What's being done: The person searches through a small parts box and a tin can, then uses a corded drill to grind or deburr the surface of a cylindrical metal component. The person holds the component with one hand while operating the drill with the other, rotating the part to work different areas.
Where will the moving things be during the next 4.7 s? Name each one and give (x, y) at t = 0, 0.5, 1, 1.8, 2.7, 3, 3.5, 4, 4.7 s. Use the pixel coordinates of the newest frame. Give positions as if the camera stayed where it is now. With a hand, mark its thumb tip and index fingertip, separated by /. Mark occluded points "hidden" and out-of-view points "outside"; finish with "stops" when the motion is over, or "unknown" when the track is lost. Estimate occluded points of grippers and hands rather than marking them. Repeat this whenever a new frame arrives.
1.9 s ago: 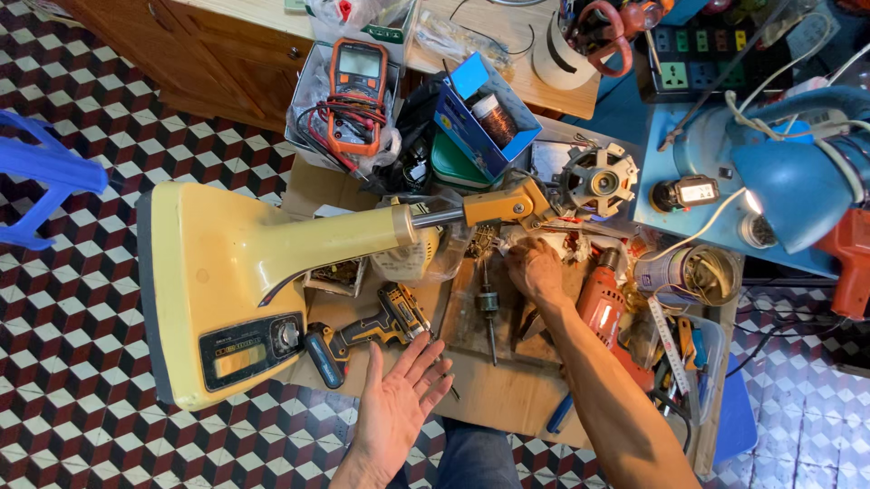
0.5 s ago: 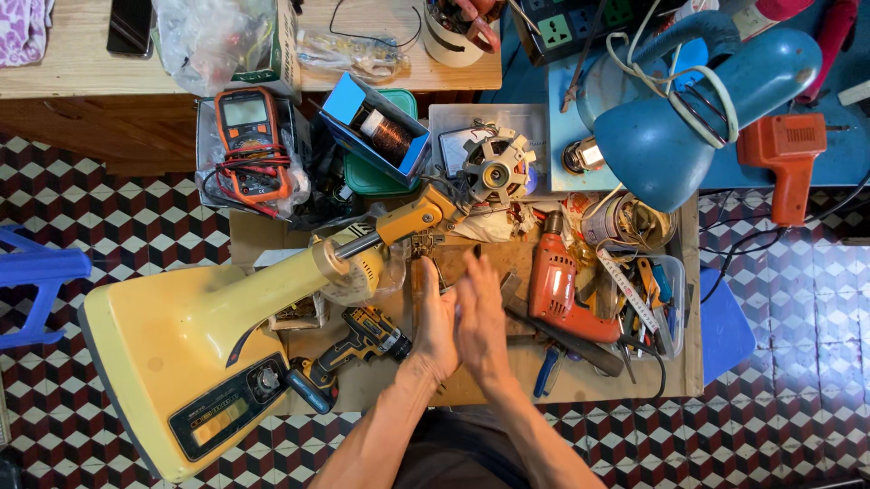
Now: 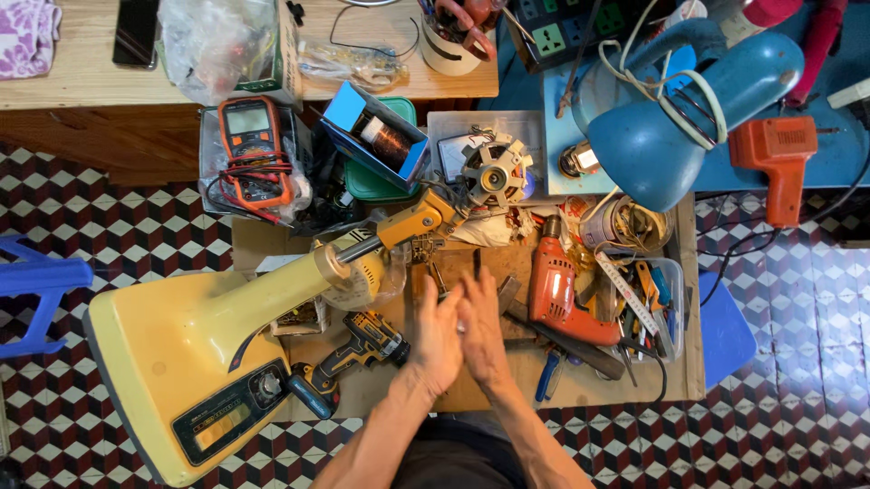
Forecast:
crumpled white tissue: (461, 325) (470, 281) (475, 270) hidden (469, 265) (467, 261) (468, 237) (460, 239) (460, 239)
left hand: (423, 282)/(464, 286) (441, 269)/(447, 268) (462, 256)/(476, 248) (455, 272)/(464, 258) (451, 281)/(456, 253) (454, 259)/(461, 255) (469, 293)/(469, 281) (377, 294)/(422, 302) (403, 319)/(423, 320)
right hand: (463, 304)/(465, 272) (460, 239)/(469, 224) (475, 296)/(467, 293) (479, 302)/(476, 278) (487, 278)/(463, 269) (470, 276)/(467, 262) (475, 237)/(479, 219) (497, 319)/(517, 279) (477, 327)/(494, 297)

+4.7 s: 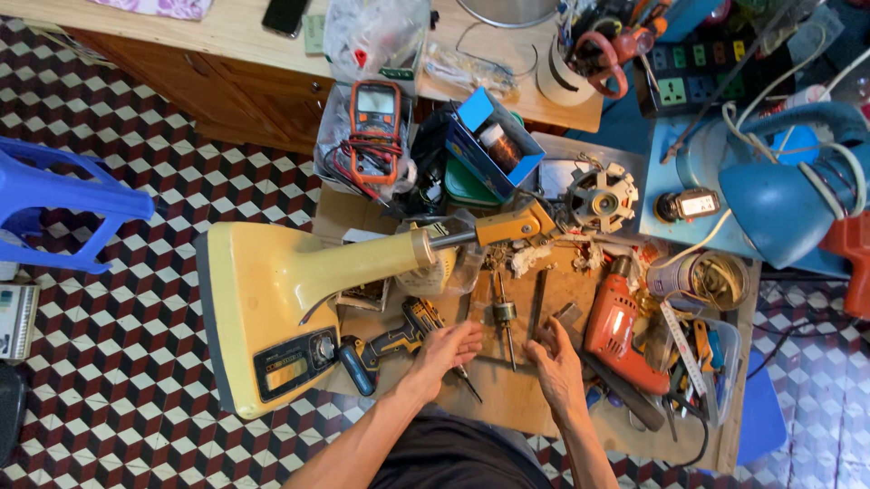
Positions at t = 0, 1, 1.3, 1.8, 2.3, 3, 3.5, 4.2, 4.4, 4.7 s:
left hand: (470, 315)/(483, 323) (460, 311)/(468, 312) (463, 318)/(469, 313) (447, 305)/(460, 319) (478, 320)/(484, 318) (495, 362)/(496, 355) (538, 365)/(534, 360) (597, 341)/(596, 332) (557, 353)/(556, 342) (511, 349)/(519, 344)
right hand: (532, 343)/(550, 319) (514, 336)/(526, 316) (512, 341)/(523, 320) (503, 344)/(515, 321) (541, 374)/(551, 354) (741, 305)/(732, 295) (711, 278)/(701, 286) (701, 276)/(711, 266) (705, 296)/(699, 284) (619, 340)/(612, 310)

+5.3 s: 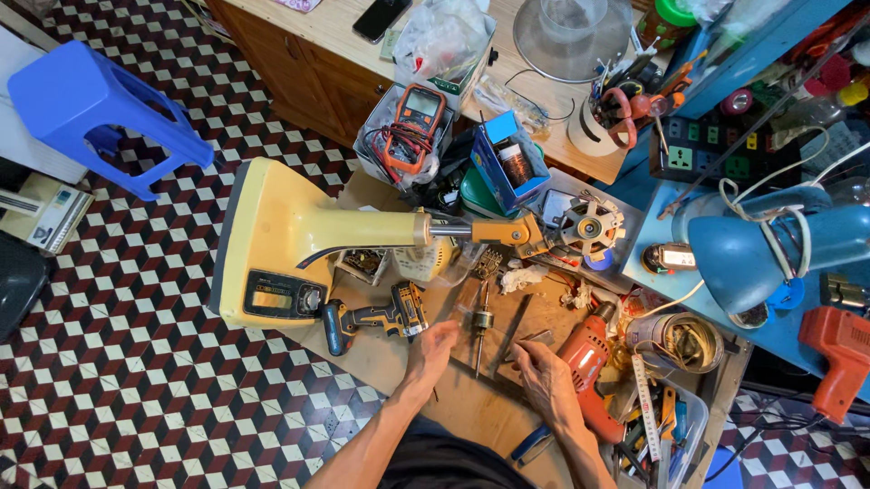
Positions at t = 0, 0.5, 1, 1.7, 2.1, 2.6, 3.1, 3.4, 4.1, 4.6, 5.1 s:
dark-handled hammer: (530, 348) (530, 348) (530, 348) (530, 348) (530, 348) (530, 348) (530, 348) (530, 348) (572, 402) (551, 445) outside
white two-compartment parts tray: (363, 259) (363, 259) (363, 259) (360, 263) (362, 266) (362, 280) (372, 329) (470, 323) (540, 311) (540, 314) (533, 329)
left hand: (459, 321)/(457, 312) (446, 337)/(434, 322) (377, 261)/(344, 256) (368, 256)/(370, 265) (365, 268)/(359, 283) (360, 293)/(335, 300) (366, 367)/(339, 356) (442, 346)/(425, 318) (517, 318)/(500, 287) (521, 326)/(506, 297) (520, 351)/(499, 323)
right hand: (518, 349)/(515, 346) (503, 382)/(519, 374) (506, 389)/(515, 377) (500, 388)/(510, 376) (503, 392)/(514, 381) (501, 393)/(510, 378) (512, 376)/(518, 367) (533, 371)/(543, 366) (563, 434)/(579, 429) outside outside

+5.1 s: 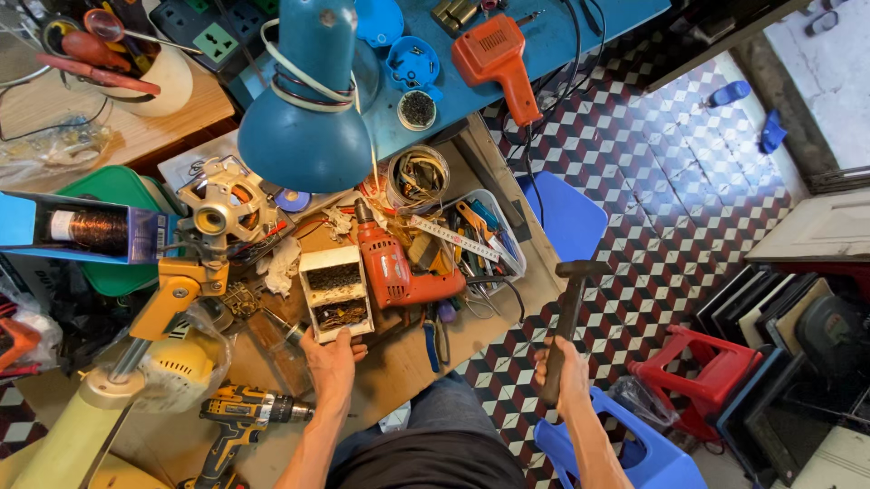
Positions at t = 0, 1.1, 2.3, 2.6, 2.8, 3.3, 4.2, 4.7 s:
dark-handled hammer: (564, 330) (509, 351) (465, 294) stops
small open parts box: hidden hidden hidden hidden hidden (212, 368) (243, 316) (235, 319)
left hand: (345, 324)/(312, 321) (340, 342)/(318, 325) (325, 330)/(309, 317) (318, 325)/(312, 318) (314, 319)/(309, 312) (285, 314)/(284, 309) (325, 331)/(270, 320) (330, 334)/(272, 321)
right hand: (559, 335)/(546, 339) (486, 376)/(497, 379) (377, 309)/(379, 287) (355, 276)/(350, 239) (348, 255)/(342, 243) (363, 253)/(376, 263) (319, 313)/(313, 303) (334, 285)/(329, 278)

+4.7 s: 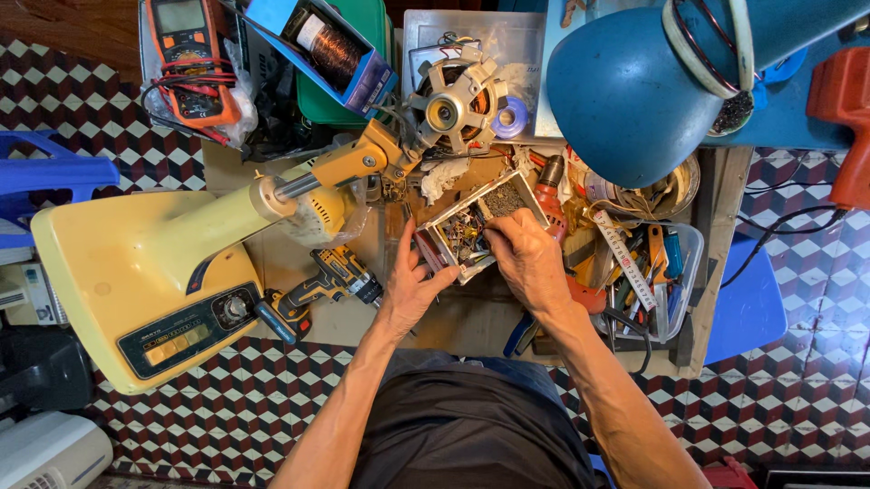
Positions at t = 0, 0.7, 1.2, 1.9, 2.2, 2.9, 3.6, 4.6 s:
white two-compartment parts tray: (485, 225) (482, 226) (575, 224) (552, 200) (546, 200) (546, 204) (555, 210) (545, 216)
small open parts box: (432, 251) (433, 249) (466, 220) (456, 214) stops
left hand: (454, 271)/(409, 220) (449, 272)/(408, 219) (446, 249)/(411, 213) (503, 221)/(504, 181) (508, 227)/(495, 182) (508, 233)/(489, 191) (512, 238)/(500, 196) (497, 244)/(493, 200)
right hand: (489, 234)/(490, 225) (533, 208)/(533, 198) (624, 223)/(626, 221) (607, 200)/(604, 197) (552, 211)/(571, 187) (534, 210)/(547, 190) (572, 218)/(567, 207) (555, 221)/(548, 210)

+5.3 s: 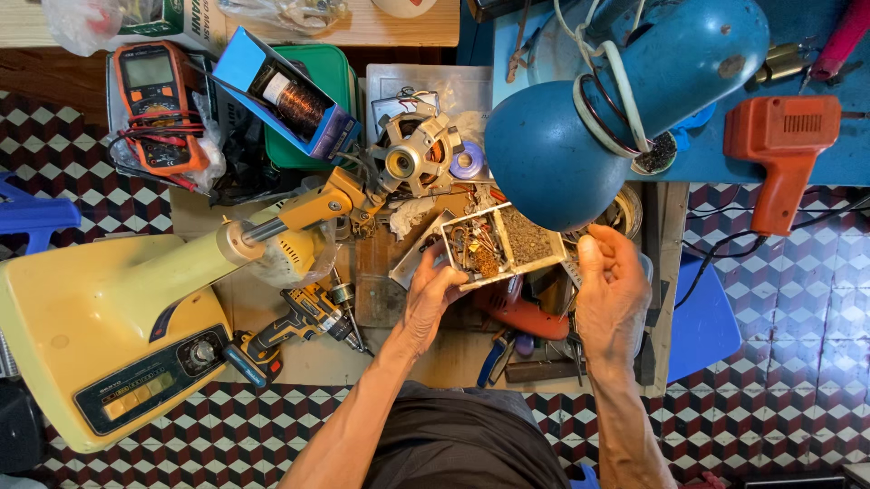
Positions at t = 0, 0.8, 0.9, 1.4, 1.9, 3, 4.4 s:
white two-compartment parts tray: (503, 243) (505, 235) (505, 238) (500, 243) (493, 246) (491, 246) (472, 262)
left hand: (459, 274)/(455, 241) (499, 268)/(460, 205) (492, 261)/(463, 213) (492, 275)/(464, 221) (485, 279)/(458, 215) (466, 267)/(453, 210) (482, 332)/(448, 269)
right hand: (577, 245)/(587, 226) (538, 235)/(535, 215) (538, 234)/(535, 218) (531, 241)/(530, 213) (523, 242)/(523, 207) (520, 238)/(523, 208) (504, 272)/(511, 236)

